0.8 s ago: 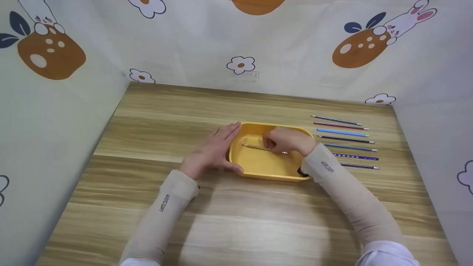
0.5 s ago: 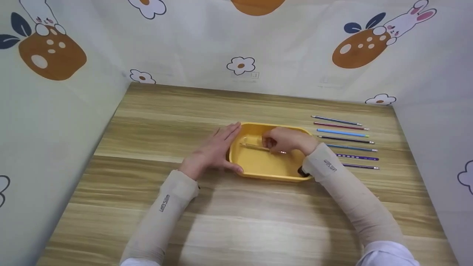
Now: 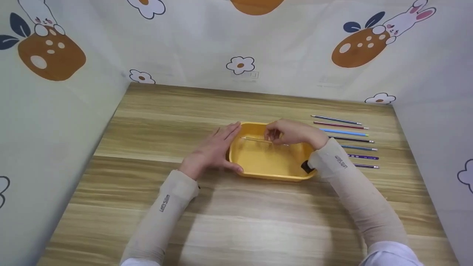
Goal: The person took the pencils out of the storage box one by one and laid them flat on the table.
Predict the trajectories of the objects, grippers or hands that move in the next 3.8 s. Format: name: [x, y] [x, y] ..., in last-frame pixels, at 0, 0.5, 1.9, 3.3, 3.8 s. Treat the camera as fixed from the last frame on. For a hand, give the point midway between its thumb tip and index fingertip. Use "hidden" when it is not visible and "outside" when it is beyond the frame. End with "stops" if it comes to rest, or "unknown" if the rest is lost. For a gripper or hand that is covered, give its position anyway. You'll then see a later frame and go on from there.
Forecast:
yellow pencil: [266, 141] [278, 133] [332, 147] [348, 175] [351, 175]
right hand: [267, 144] [280, 137] [331, 149] [349, 177] [350, 176]

